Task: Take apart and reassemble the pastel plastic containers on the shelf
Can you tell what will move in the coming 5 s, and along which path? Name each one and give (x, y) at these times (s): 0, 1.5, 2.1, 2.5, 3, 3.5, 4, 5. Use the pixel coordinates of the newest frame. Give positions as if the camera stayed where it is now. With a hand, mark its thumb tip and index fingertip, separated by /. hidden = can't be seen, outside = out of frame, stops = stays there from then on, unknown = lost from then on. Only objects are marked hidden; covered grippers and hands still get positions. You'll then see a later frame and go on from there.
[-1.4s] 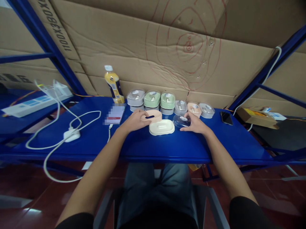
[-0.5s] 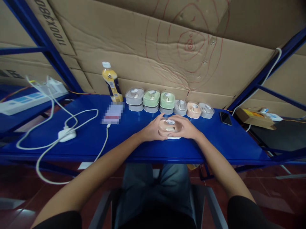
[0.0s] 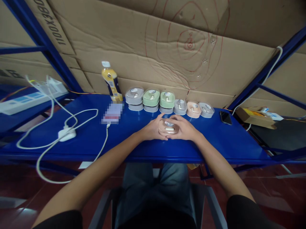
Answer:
pink container body: (169, 128) (181, 110) (206, 104) (209, 104) stops
clear lid of pink container: (170, 127) (183, 108) (207, 102) stops
grey container body: (180, 107) (180, 107) (180, 107) (179, 107) (178, 123) (165, 127) (165, 122) (168, 127)
clear lid of grey container: (180, 104) (180, 104) (180, 104) (179, 103) (179, 119) (166, 125) (184, 115) (169, 125)
left hand: (168, 140)/(165, 113) (164, 126)/(158, 108) (164, 124)/(160, 111) (164, 124)/(160, 113) (166, 130)/(162, 113) (166, 139)/(165, 112) (163, 128)/(163, 124) (168, 138)/(164, 113)
right hand: (167, 139)/(163, 121) (181, 118)/(186, 101) (203, 103)/(219, 101) (173, 114)/(178, 102) (172, 122)/(179, 112) (163, 137)/(164, 117) (181, 120)/(184, 110) (166, 137)/(165, 117)

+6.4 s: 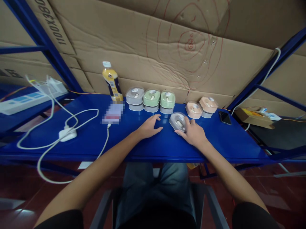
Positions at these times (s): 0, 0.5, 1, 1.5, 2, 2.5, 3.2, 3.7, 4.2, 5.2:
grey container body: (178, 123) (181, 108) stops
clear lid of grey container: (178, 120) (181, 106) stops
green container body: (168, 99) (168, 99) (166, 99) (173, 100) (169, 127) (165, 125) (160, 118) (168, 126) (167, 126) (192, 102)
clear lid of green container: (168, 97) (168, 97) (167, 96) (174, 98) (169, 125) (180, 116) (182, 114) (170, 123) (168, 124) (192, 99)
cream base of green container: hidden hidden hidden hidden hidden (167, 131) (167, 131) (172, 135) hidden hidden
left hand: (162, 128)/(162, 116) (162, 128)/(162, 119) (162, 127)/(162, 121) (164, 124)/(158, 109) (165, 136)/(164, 114) (164, 134)/(166, 119) (159, 124)/(159, 115) (166, 136)/(164, 112) (165, 136)/(164, 114) (162, 123)/(160, 111)
right hand: (174, 131)/(183, 117) (185, 113)/(187, 109) (161, 102)/(173, 96) (172, 109)/(179, 95) (171, 138)/(167, 117) (174, 124)/(175, 109) (178, 121)/(180, 109) (167, 134)/(164, 115) (168, 138)/(165, 116) (187, 102)/(196, 97)

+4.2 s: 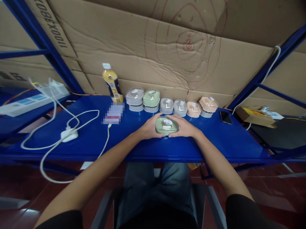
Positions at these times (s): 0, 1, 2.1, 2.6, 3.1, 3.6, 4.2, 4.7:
green container body: (166, 126) (192, 102) (195, 103) stops
clear lid of green container: (167, 124) (192, 99) (196, 101) stops
grey container body: (166, 106) (166, 106) (162, 126) (166, 125) (160, 118) (166, 125) stops
clear lid of grey container: (166, 104) (166, 104) (164, 124) (182, 113) (180, 114) (169, 123) stops
left hand: (164, 136)/(164, 114) (162, 123)/(160, 111) (163, 137)/(162, 112) (164, 133)/(167, 125) (159, 124)/(158, 113) (166, 136)/(164, 113) (166, 134)/(163, 112) (166, 134)/(164, 112)
right hand: (168, 138)/(164, 116) (186, 102)/(196, 97) (161, 134)/(160, 116) (177, 117)/(178, 109) (176, 121)/(177, 109) (166, 135)/(161, 117) stops

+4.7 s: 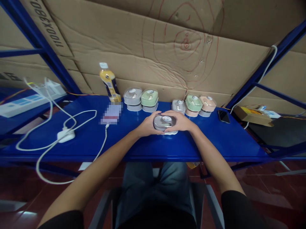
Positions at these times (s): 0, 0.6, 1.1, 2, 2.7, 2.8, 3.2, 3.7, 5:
grey container body: (164, 123) (164, 123) (165, 123) (164, 121) (163, 108) stops
clear lid of grey container: (166, 122) (165, 121) (165, 121) (164, 119) (163, 105) stops
green container body: (150, 98) (150, 98) (150, 98) (150, 98) (150, 98) (150, 98) (150, 98) (149, 98) (162, 123)
clear lid of green container: (150, 95) (150, 95) (150, 95) (150, 95) (150, 95) (150, 95) (150, 95) (149, 96) (163, 120)
left hand: (164, 134)/(162, 111) (163, 133)/(161, 112) (163, 132)/(161, 113) (157, 125)/(157, 113) (158, 121)/(159, 117) (157, 121)/(158, 117) (157, 121)/(158, 118) (154, 118)/(153, 119) (161, 129)/(159, 112)
right hand: (165, 132)/(160, 116) (164, 133)/(160, 115) (167, 132)/(165, 113) (168, 132)/(169, 114) (163, 119)/(164, 118) (165, 116)/(165, 115) (168, 114)/(166, 106) (155, 110)/(153, 95) (167, 133)/(164, 113)

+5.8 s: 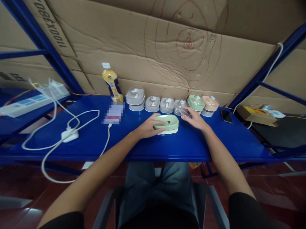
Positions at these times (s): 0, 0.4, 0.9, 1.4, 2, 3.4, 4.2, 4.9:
green container body: (166, 123) (163, 121) (168, 125) (167, 126) (167, 125) (180, 101) stops
clear lid of green container: (184, 113) (182, 113) (168, 123) (168, 124) (168, 123) (181, 99) stops
grey container body: (153, 104) (153, 104) (153, 104) (153, 104) (153, 104) (150, 103) (161, 126) (165, 123)
clear lid of grey container: (153, 102) (153, 102) (153, 102) (153, 102) (153, 102) (152, 99) (163, 123) (183, 116)
left hand: (164, 129)/(167, 124) (162, 128)/(162, 114) (166, 136)/(164, 112) (166, 136)/(164, 113) (166, 136)/(164, 113) (160, 113)/(160, 101) (164, 137)/(162, 113) (164, 130)/(166, 125)
right hand: (180, 117)/(181, 109) (178, 123)/(178, 109) (167, 134)/(164, 116) (167, 134)/(163, 117) (167, 134)/(164, 116) (171, 103)/(177, 98) (158, 135)/(157, 113) (180, 125)/(181, 111)

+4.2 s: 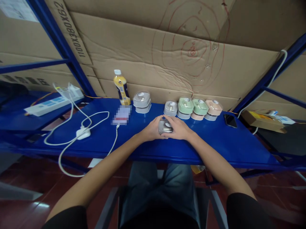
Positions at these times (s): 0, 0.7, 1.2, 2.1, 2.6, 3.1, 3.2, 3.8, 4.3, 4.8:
grey container body: (165, 127) (168, 126) (165, 120) (171, 129) (163, 128) (156, 112) (157, 111) (158, 107) stops
clear lid of grey container: (166, 125) (186, 119) (188, 118) (173, 127) (163, 126) (156, 110) (158, 108) (158, 105) stops
grey container body: (142, 100) (142, 100) (142, 100) (142, 100) (142, 100) (142, 100) (142, 100) (144, 99) (170, 120) (172, 130)
clear lid of grey container: (142, 97) (142, 97) (142, 97) (142, 97) (142, 97) (142, 97) (142, 97) (145, 97) (170, 118) (175, 124)
left hand: (167, 139)/(166, 116) (167, 132)/(169, 127) (164, 125)/(163, 118) (173, 142)/(170, 117) (163, 139)/(161, 123) (158, 119)/(152, 108) (158, 117)/(154, 106) (150, 103)/(137, 93) (166, 129)/(168, 111) (169, 138)/(170, 116)
right hand: (161, 137)/(161, 116) (183, 128)/(184, 115) (184, 124)/(185, 114) (168, 138)/(167, 121) (166, 136)/(168, 117) (169, 131)/(169, 121) (169, 131)/(169, 121) (169, 130)/(169, 122) (173, 128)/(179, 109) (172, 131)/(173, 117)

